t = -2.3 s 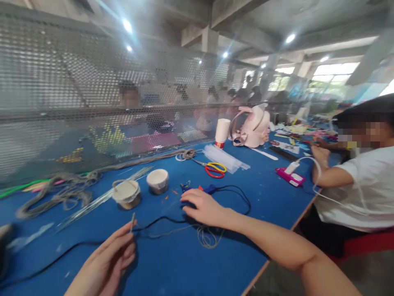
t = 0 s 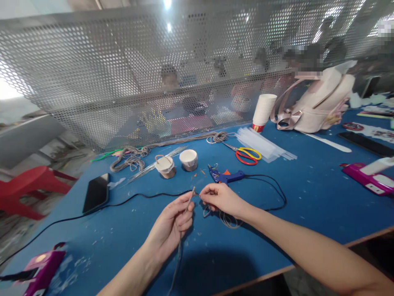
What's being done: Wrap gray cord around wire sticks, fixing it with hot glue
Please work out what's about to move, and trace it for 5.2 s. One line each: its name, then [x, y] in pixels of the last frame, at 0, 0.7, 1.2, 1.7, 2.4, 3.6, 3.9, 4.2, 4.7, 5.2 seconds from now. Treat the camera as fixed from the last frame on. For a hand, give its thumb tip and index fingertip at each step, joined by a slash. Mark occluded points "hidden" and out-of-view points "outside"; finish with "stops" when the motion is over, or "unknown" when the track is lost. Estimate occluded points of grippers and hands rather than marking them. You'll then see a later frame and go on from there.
blue hot glue gun: [223, 177] [223, 177] [221, 180] [222, 190] [215, 201] [213, 208] [214, 207] [214, 206] [214, 207] [213, 211]
wire stick wrapped with gray cord: [188, 203] [189, 201] [184, 197] stops
left hand: [191, 204]/[194, 196] [190, 200]/[196, 193] [184, 197]/[189, 191] [181, 199]/[184, 190] [184, 198]/[185, 189] [184, 202]/[186, 190] stops
right hand: [198, 197]/[201, 201] [203, 199]/[199, 199] [233, 182]/[223, 179] [219, 199]/[219, 200] [211, 211]/[219, 216] [211, 215]/[219, 220] [211, 214]/[220, 220] [212, 215]/[219, 220] [212, 214]/[220, 219] [212, 218]/[219, 223]

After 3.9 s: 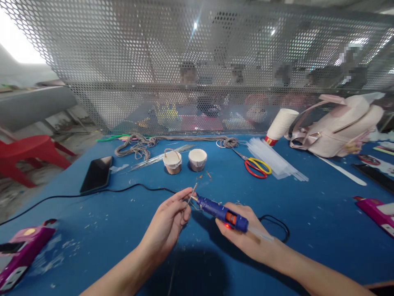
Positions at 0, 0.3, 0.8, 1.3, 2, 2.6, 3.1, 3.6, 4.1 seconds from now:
blue hot glue gun: [223, 215] [223, 214] [223, 215] [222, 219] [227, 217] [231, 183] [239, 184] stops
left hand: [189, 203]/[193, 189] [189, 202]/[192, 189] [189, 202]/[192, 190] [189, 202]/[192, 189] [187, 202]/[190, 188] [186, 204]/[191, 189] [187, 206]/[194, 192] [184, 202]/[185, 190] [186, 198]/[182, 191]
right hand: [218, 222]/[227, 230] [218, 223]/[225, 229] [219, 221]/[226, 229] [217, 226]/[225, 232] [220, 222]/[228, 228] [240, 185]/[226, 178] [199, 200]/[190, 194] [197, 198]/[195, 198] [199, 202]/[194, 202]

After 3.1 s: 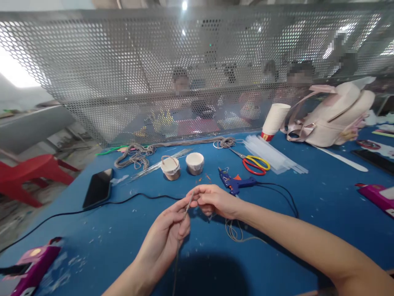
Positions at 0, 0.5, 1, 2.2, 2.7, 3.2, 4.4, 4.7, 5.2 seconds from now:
wire stick wrapped with gray cord: [187, 208] [185, 201] [184, 200] [193, 210] [178, 199] [180, 206] [175, 204] [176, 207] [170, 199]
left hand: [186, 211]/[192, 197] [183, 207]/[183, 196] [184, 203]/[181, 197] [193, 212]/[196, 218] [177, 203]/[181, 205] [180, 210]/[186, 217] [173, 211]/[182, 210] [173, 214]/[184, 210] [170, 205]/[175, 206]
right hand: [197, 204]/[189, 199] [196, 202]/[195, 203] [198, 206]/[193, 207] [190, 196]/[189, 202] [191, 201]/[188, 204] [184, 198]/[191, 199] [193, 208]/[197, 210] [191, 206]/[192, 210] [178, 200]/[179, 203]

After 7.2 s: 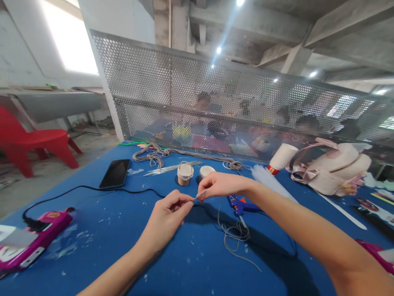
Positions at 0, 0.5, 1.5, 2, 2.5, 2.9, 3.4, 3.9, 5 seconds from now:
wire stick wrapped with gray cord: [193, 201] [189, 195] [191, 203] [191, 199] [184, 194] [188, 197] [196, 203] [198, 203] [193, 198]
left hand: [193, 203]/[196, 204] [193, 196]/[193, 198] [189, 205]/[193, 211] [190, 201]/[193, 205] [189, 195]/[188, 197] [192, 198]/[191, 201] [198, 205]/[197, 203] [200, 207]/[201, 207] [195, 201]/[196, 202]
right hand: [198, 199]/[201, 202] [195, 200]/[198, 208] [195, 211]/[198, 217] [195, 198]/[196, 204] [194, 205]/[196, 215] [199, 197]/[196, 197] [200, 189]/[199, 195] [206, 184]/[197, 193] [250, 210]/[238, 198]

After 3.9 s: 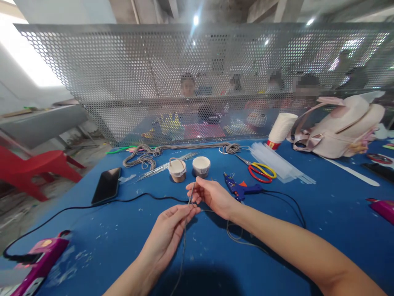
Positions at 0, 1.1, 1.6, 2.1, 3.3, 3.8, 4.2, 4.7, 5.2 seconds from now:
blue hot glue gun: [238, 190] [238, 190] [234, 178] [212, 192] [223, 199] [227, 215] [227, 212] [236, 210] [227, 179]
wire stick wrapped with gray cord: [189, 203] [184, 198] [193, 202] [195, 208] [184, 199] [190, 202] [190, 202] [190, 200] [194, 202]
left hand: [193, 206]/[193, 206] [187, 201]/[188, 202] [197, 207]/[196, 212] [197, 212]/[197, 219] [184, 200]/[188, 201] [193, 210]/[194, 203] [193, 209]/[195, 205] [192, 209]/[193, 203] [196, 211]/[198, 207]
right hand: [194, 182]/[187, 192] [251, 193]/[237, 184] [219, 191]/[220, 189] [195, 213]/[202, 205] [214, 209]/[216, 208] [218, 226]/[219, 229] [217, 222]/[220, 228] [220, 215]/[222, 220] [211, 190]/[212, 188]

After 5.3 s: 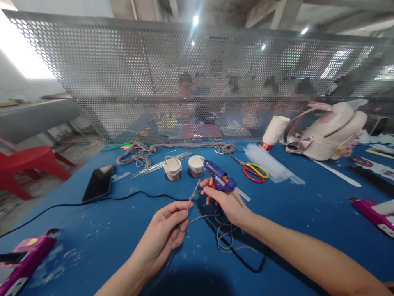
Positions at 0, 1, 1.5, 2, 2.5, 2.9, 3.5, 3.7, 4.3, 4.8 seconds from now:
blue hot glue gun: [220, 177] [205, 180] [207, 177] [205, 171] [221, 182] [226, 203] [217, 213] [217, 211] [218, 211] [215, 220]
wire stick wrapped with gray cord: [190, 201] [190, 205] [190, 205] [189, 204] [185, 199] [182, 200] [183, 203] stops
left hand: [191, 209]/[193, 206] [190, 212]/[195, 212] [190, 213]/[195, 211] [191, 210]/[194, 209] [186, 206]/[186, 204] [185, 201]/[182, 205] [186, 203]/[183, 208] stops
right hand: [204, 187]/[204, 187] [196, 201]/[198, 194] [195, 195]/[198, 188] [203, 190]/[200, 184] [211, 194]/[210, 191] [215, 210]/[219, 210] [209, 220]/[219, 224] [209, 220]/[220, 225] [211, 223]/[221, 228] [210, 228]/[218, 231]

